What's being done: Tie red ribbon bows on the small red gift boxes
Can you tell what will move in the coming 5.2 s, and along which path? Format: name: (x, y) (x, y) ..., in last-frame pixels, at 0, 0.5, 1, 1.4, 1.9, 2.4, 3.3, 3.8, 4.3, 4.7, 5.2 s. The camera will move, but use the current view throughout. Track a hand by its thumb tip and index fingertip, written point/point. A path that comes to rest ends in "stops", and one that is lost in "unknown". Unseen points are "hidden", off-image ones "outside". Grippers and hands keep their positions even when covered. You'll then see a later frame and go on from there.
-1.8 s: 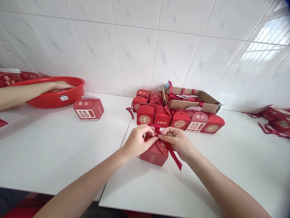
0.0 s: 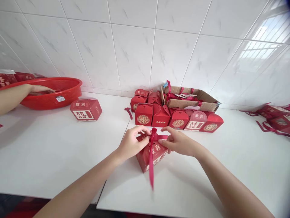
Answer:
red satin ribbon: (154, 139) (152, 140) (152, 140) (151, 140) (151, 141) (149, 143) (149, 143) (149, 142) (151, 141) stops
left hand: (147, 136)/(150, 136) (146, 136)/(151, 138) (145, 137)/(152, 138) (145, 137)/(150, 139) (145, 136)/(150, 137) (145, 138)/(149, 136) (142, 141)/(149, 136) (141, 140)/(146, 137) (144, 139)/(146, 139) (150, 141)/(147, 142) (150, 142)/(145, 142)
right hand: (159, 139)/(160, 133) (162, 138)/(175, 144) (159, 135)/(163, 137) (157, 136)/(155, 135) (157, 136)/(152, 136) (162, 140)/(150, 142) (165, 141)/(150, 142) (168, 144)/(150, 141) (163, 142)/(161, 140) (162, 136)/(160, 134) (164, 133)/(159, 130)

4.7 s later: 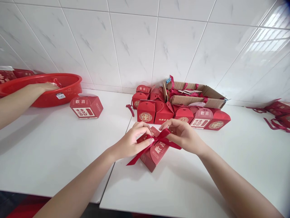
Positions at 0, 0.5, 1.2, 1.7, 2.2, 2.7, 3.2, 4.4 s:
red satin ribbon: (157, 139) (156, 139) (156, 139) (154, 138) (155, 138) (152, 139) (150, 143) (151, 138)
left hand: (153, 140)/(150, 141) (154, 141)/(148, 141) (154, 139)/(146, 142) (153, 133)/(145, 139) (154, 135)/(146, 139) (152, 132)/(147, 140) (152, 135)/(144, 142) (148, 133)/(141, 138)
right hand: (166, 135)/(164, 133) (168, 132)/(162, 129) (167, 135)/(161, 130) (167, 134)/(160, 132) (162, 139)/(159, 134) (157, 139)/(153, 138) (155, 139)/(151, 143) (160, 134)/(157, 136)

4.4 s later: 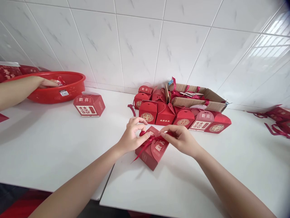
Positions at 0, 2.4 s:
small red gift box: (152, 150) (231, 142)
red satin ribbon: (152, 137) (239, 133)
left hand: (150, 133)/(142, 137) (144, 132)/(145, 127)

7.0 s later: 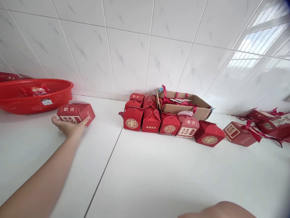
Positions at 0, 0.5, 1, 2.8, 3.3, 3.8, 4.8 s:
small red gift box: hidden (76, 114) (130, 123) (152, 149) (152, 149) (150, 148) (150, 147)

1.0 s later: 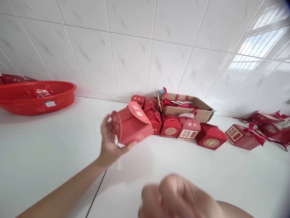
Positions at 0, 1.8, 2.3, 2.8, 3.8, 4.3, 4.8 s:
small red gift box: (132, 125) (153, 151) (153, 152) (151, 150) (151, 149) (151, 149) (150, 146)
left hand: (135, 142)/(111, 114) (148, 171)/(138, 135) (148, 172)/(139, 135) (149, 171)/(139, 135) (149, 169)/(140, 135) (148, 170)/(139, 134) (147, 161)/(137, 131)

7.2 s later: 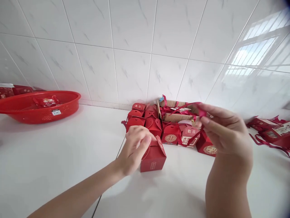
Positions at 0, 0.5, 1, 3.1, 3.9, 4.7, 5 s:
red satin ribbon: (196, 118) (164, 141) (179, 155) (164, 159) (169, 164) stops
left hand: (150, 138)/(153, 141) (164, 125)/(164, 133) (157, 142)/(156, 141) (152, 138)/(146, 147) (151, 140)/(154, 147) (153, 148)/(142, 146) (144, 144)/(142, 139)
right hand: (201, 119)/(202, 105) (173, 136)/(166, 130) (184, 118)/(187, 127) (162, 185)/(166, 199) (159, 136)/(151, 137) (159, 129)/(163, 136) (154, 131)/(157, 139)

